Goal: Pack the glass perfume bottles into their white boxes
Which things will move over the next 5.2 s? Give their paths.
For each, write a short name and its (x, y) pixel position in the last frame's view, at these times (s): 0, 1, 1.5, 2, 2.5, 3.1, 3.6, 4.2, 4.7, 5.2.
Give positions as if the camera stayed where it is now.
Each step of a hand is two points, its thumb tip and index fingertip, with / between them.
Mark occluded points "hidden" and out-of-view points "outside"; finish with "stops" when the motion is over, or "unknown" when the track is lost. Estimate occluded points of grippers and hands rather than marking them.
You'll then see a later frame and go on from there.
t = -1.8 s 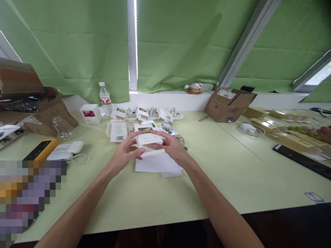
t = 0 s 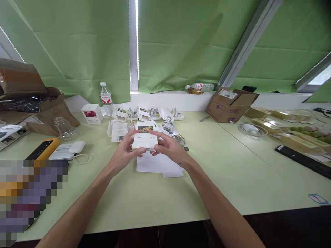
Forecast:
left hand: (146, 148)/(141, 131) (143, 144)/(142, 132) (135, 139)/(132, 128) unknown
right hand: (154, 146)/(150, 132) (153, 147)/(150, 131) (155, 145)/(152, 130) (157, 144)/(154, 129) (157, 144)/(153, 130) (156, 147)/(153, 129) (155, 153)/(150, 131) (154, 156)/(147, 133) (154, 153)/(148, 133) (154, 152)/(148, 132)

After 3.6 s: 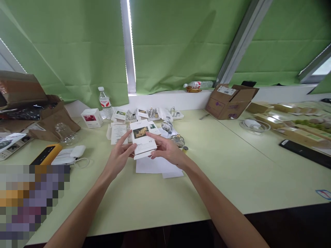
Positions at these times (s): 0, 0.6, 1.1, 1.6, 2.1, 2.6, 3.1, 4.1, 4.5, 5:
left hand: (137, 143)/(133, 131) (132, 143)/(136, 136) (132, 145)/(136, 135) (140, 158)/(136, 135) (139, 155)/(137, 136) stops
right hand: (152, 154)/(147, 132) (151, 157)/(145, 134) (151, 154)/(145, 134) (151, 153)/(145, 133) (152, 151)/(145, 133) (149, 157)/(145, 134) (149, 158)/(145, 134) (148, 157)/(143, 139) stops

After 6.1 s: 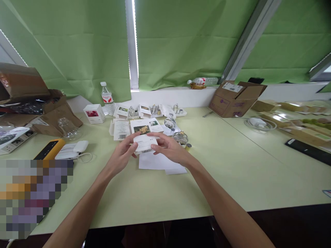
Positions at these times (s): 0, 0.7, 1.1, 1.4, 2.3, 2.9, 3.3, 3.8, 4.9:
white perfume box with yellow flower picture: (144, 136) (145, 137) (144, 138) (142, 144) (142, 147) (144, 145) (145, 147) (144, 148) (123, 165)
left hand: (138, 144)/(141, 134) (142, 147)/(132, 127) (143, 147)/(134, 127) (145, 149)/(143, 133) (141, 145)/(134, 129) (137, 142)/(132, 128) (139, 143)/(133, 131) (137, 142)/(133, 131) (123, 148)/(119, 147)
right hand: (153, 146)/(148, 136) (150, 150)/(152, 128) (150, 147)/(151, 129) (147, 154)/(143, 137) (150, 148)/(142, 146) (152, 143)/(147, 137) (151, 146)/(147, 142) (153, 144)/(150, 137) (157, 147)/(156, 150)

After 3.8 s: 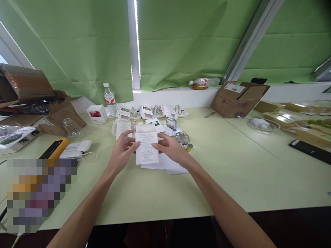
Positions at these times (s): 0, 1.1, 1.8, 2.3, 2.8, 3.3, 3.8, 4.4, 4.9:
white perfume box with yellow flower picture: (147, 147) (125, 164) (121, 166) stops
plain white folding cardboard insert: (163, 161) (163, 161) (163, 161) (163, 161) (157, 157) (146, 143) (145, 139) (148, 137) (149, 139)
left hand: (140, 142)/(135, 132) (126, 148)/(121, 147) (148, 158)/(142, 164) (145, 154)/(141, 147) (142, 150)/(142, 143) (128, 140)/(124, 131) (127, 137)/(124, 132) (140, 147)/(140, 135) (145, 154)/(149, 147)
right hand: (154, 144)/(151, 137) (159, 147)/(158, 150) (161, 151)/(168, 158) (158, 152)/(166, 158) (159, 150)/(163, 156) (163, 142)/(164, 134) (161, 141)/(161, 138) (162, 136)/(162, 134) (161, 138)/(159, 137)

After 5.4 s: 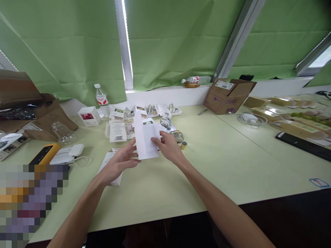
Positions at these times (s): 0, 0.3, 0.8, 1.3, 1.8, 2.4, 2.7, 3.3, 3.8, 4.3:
plain white folding cardboard insert: (147, 140) (146, 139) (143, 140) (142, 140) (138, 137) (140, 139) stops
left hand: (139, 162)/(140, 138) (138, 151)/(140, 139) (138, 148)/(136, 144) (136, 147)/(136, 143) (131, 143)/(133, 140) (132, 144)/(135, 140) (133, 144)/(136, 141) (132, 144)/(137, 141) (134, 145)/(137, 141) (134, 146)/(138, 142)
right hand: (153, 138)/(152, 137) (152, 139)/(152, 140) (152, 141)/(148, 141) (152, 142)/(151, 144) (154, 131)/(152, 142) (151, 134)/(147, 142) (150, 135)/(151, 146) stops

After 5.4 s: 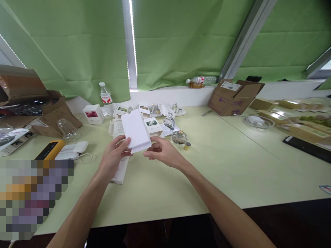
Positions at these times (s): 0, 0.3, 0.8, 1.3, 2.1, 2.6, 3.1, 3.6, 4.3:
plain white folding cardboard insert: (136, 132) (137, 131) (138, 130) (137, 131) (140, 130) (140, 129) (144, 131) (149, 135) (152, 134)
left hand: (131, 139)/(131, 138) (132, 140)/(132, 137) (133, 141)/(132, 137) (134, 142)/(133, 137) (139, 146)/(136, 136) (140, 148)/(136, 135) (142, 150)/(139, 138) (143, 152)/(142, 140) (136, 152)/(127, 140)
right hand: (145, 154)/(144, 144) (146, 151)/(145, 143) (147, 149)/(146, 141) (147, 148)/(145, 140) (148, 147)/(147, 146) (148, 146)/(146, 145) (152, 140)/(149, 138) (152, 140)/(153, 142) (155, 138)/(156, 141)

